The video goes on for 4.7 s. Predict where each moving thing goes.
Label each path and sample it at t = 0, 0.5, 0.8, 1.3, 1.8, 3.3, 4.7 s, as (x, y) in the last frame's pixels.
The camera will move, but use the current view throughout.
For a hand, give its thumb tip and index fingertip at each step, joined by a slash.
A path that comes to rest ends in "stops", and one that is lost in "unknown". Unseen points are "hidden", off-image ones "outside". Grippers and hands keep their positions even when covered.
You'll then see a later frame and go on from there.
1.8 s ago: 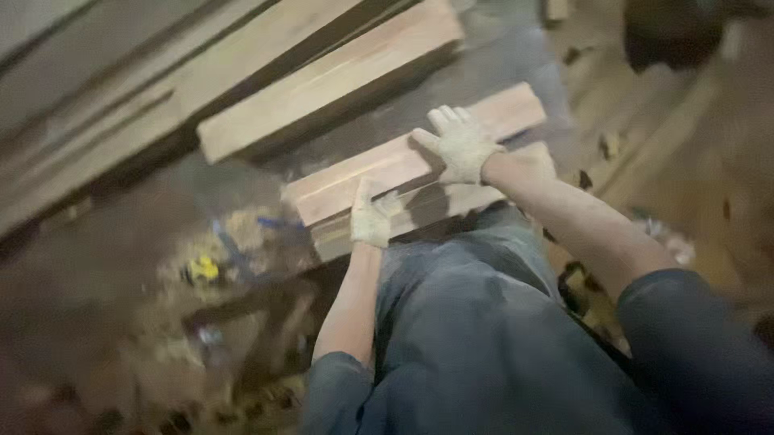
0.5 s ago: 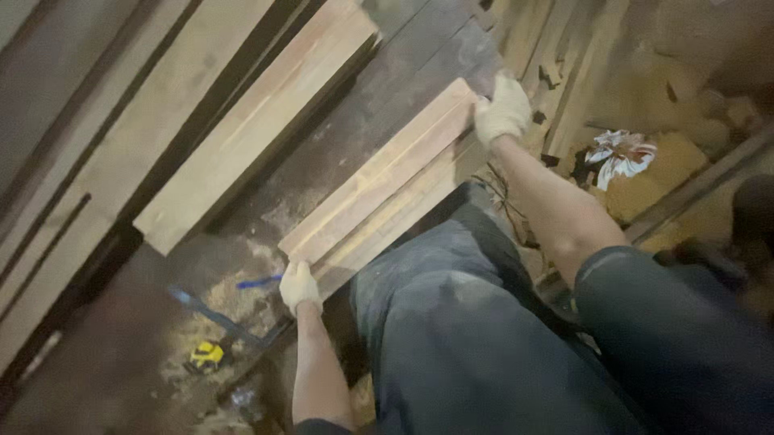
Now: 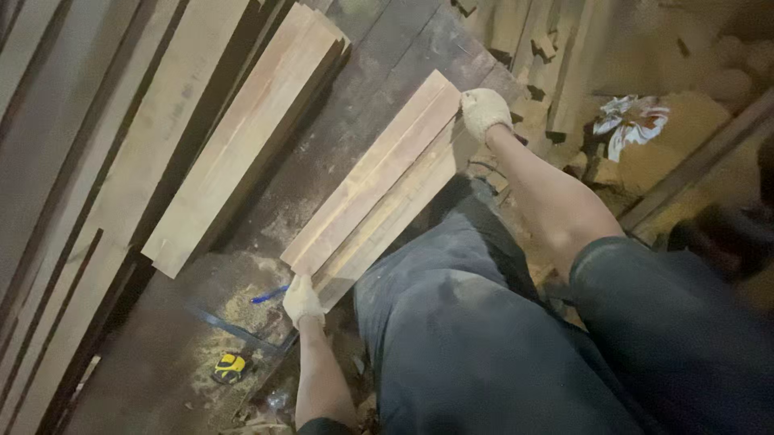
grey-brown wooden plank: hidden hidden hidden hidden hidden (538, 106) (333, 161)
left hand: (305, 270)/(304, 267) (304, 272)/(305, 270) (325, 228)/(305, 220) (481, 36)/(479, 14) (483, 28)/(481, 22) (480, 146)/(468, 123) (326, 308)/(327, 304)
right hand: (463, 96)/(464, 104) (457, 87)/(462, 96) (490, 100)/(499, 88) (542, 140)/(550, 146) (509, 72)/(518, 80) (518, 203)/(424, 194) (370, 175)/(333, 157)

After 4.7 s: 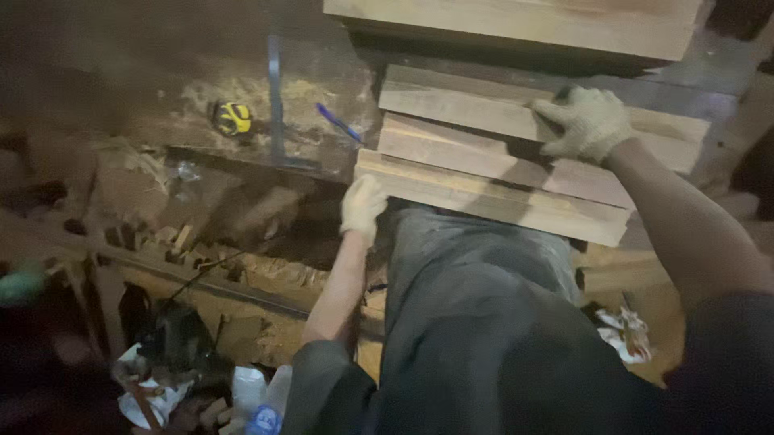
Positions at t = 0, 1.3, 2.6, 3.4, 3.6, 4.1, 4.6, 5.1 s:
grey-brown wooden plank: (544, 115) (525, 116) (535, 121) (531, 121) (531, 121) (535, 119) (536, 119) outside
pale yellowish wooden plank: (493, 198) (493, 198) (493, 198) (480, 208) (493, 197) (497, 200) (505, 203) (505, 203)
left hand: (368, 179)/(370, 177) (383, 108)/(382, 116) (383, 113)/(384, 97) (377, 157)/(382, 132) (383, 160)/(384, 137) (380, 164)/(375, 146) (349, 215)/(343, 200) (484, 160)/(462, 111)
right hand: (543, 156)/(537, 110) (648, 166)/(649, 166) (669, 171)/(658, 169) (598, 237)/(615, 224) (612, 223)/(632, 214) (527, 144)/(529, 116) (502, 148)/(485, 94) (494, 115)/outside

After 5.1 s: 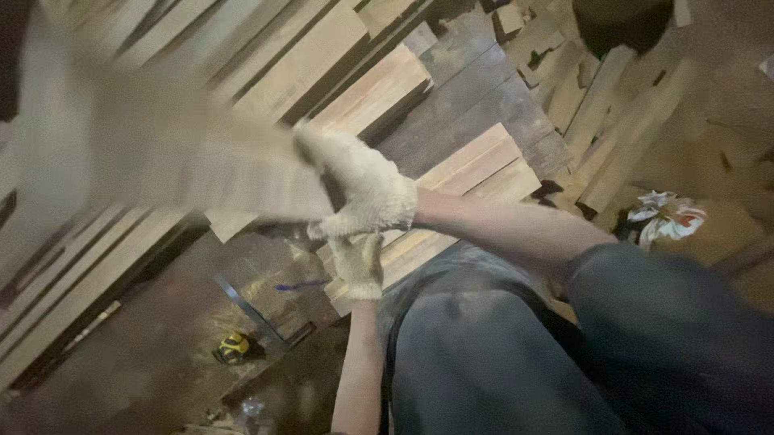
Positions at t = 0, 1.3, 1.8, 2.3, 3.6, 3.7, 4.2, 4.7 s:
grey-brown wooden plank: (260, 175) (399, 168) (406, 161) (400, 164) (399, 162) stops
left hand: (381, 230)/(342, 215) (364, 183)/(351, 196) (360, 185)/(344, 189) (298, 209)/(285, 207) (327, 231)/(281, 237) (341, 244)/(291, 253) (412, 332)/(407, 337) (297, 342)/(293, 329)
right hand: (314, 234)/(299, 126) (500, 122)/(497, 116) (497, 125)/(505, 130) (496, 127)/(499, 124) (492, 126)/(500, 117) (491, 127)/(502, 115) (408, 201)/(403, 191) (294, 310)/(283, 293)

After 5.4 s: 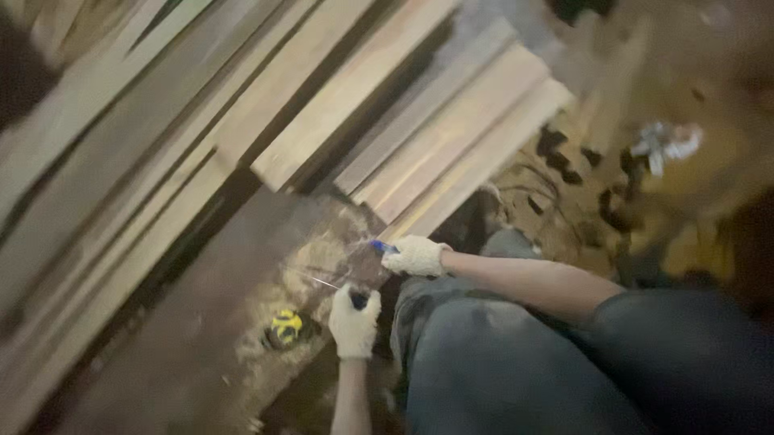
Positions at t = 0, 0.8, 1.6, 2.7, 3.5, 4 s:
metal try square: (333, 286) (527, 99) (515, 91) (521, 93) (514, 83) (512, 87)
blue pen: (383, 248) (563, 135) (563, 121) (565, 118) (556, 123) (558, 125)
left hand: (375, 294)/(360, 289) (548, 167)/(529, 132) (548, 131)/(546, 106) (549, 129)/(547, 103) (534, 74)/(498, 44) (523, 77)/(486, 38)
right hand: (385, 262)/(395, 267) (558, 142)/(558, 140) (548, 123)/(553, 123) (550, 121)/(550, 120) (543, 124)/(550, 119) (542, 129)/(547, 124)

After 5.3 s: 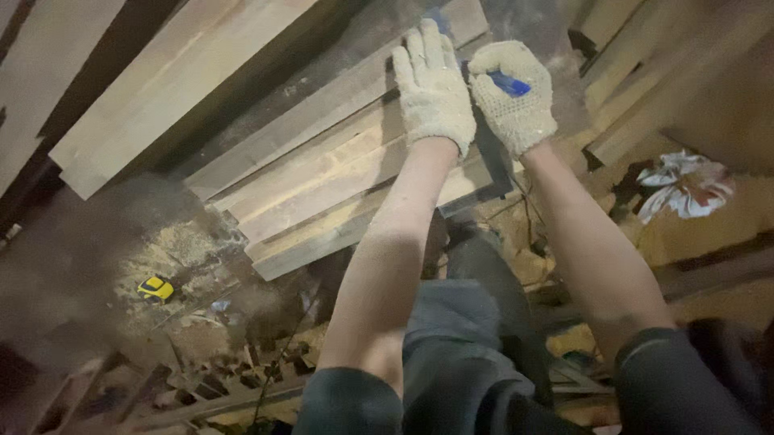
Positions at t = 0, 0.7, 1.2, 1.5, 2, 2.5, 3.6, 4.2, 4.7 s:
metal try square: (472, 115) (474, 109) (476, 116) (468, 123) (443, 123) (441, 123) (447, 126) stops
blue pen: (504, 82) (532, 169) (536, 190) (509, 193) (492, 196) (491, 196) (489, 195) (512, 198) (468, 65)
left hand: (454, 92)/(437, 33) (470, 114)/(436, 33) (476, 118)/(441, 30) (473, 142)/(461, 70) (450, 216)/(470, 186) (450, 217)/(470, 186) (460, 165)/(440, 118) (458, 143)/(415, 58) (432, 114)/(411, 61)
right hand: (480, 81)/(481, 68) (509, 157)/(508, 149) (509, 184)/(522, 179) (484, 184)/(495, 185) (466, 194)/(473, 193) (465, 194)/(473, 193) (459, 198)/(476, 188) (482, 194)/(490, 191) (448, 61)/(449, 45)

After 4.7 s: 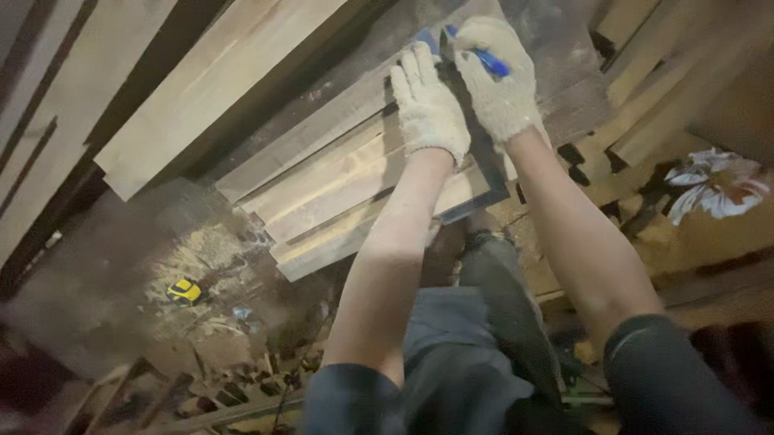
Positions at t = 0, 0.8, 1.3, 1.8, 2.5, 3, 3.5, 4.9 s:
metal try square: (469, 127) (468, 120) (464, 120) (467, 122) (612, 117) (395, 247) (379, 260) (447, 188)
blue pen: (486, 59) (509, 146) (511, 141) (574, 191) (620, 212) (470, 282) (369, 237) hidden
left hand: (451, 111)/(429, 60) (460, 110)/(430, 53) (462, 117)/(426, 51) (473, 134)/(430, 51) (414, 227)/(409, 233) (428, 338)/(409, 314) (398, 297)/(401, 282) (383, 261)/(388, 258)
right hand: (466, 56)/(466, 41) (488, 135)/(488, 131) (488, 131)/(490, 121) (546, 178)/(541, 169) (581, 205)/(590, 214) (446, 295)/(460, 293) (353, 248)/(362, 245) (496, 106)/(509, 86)

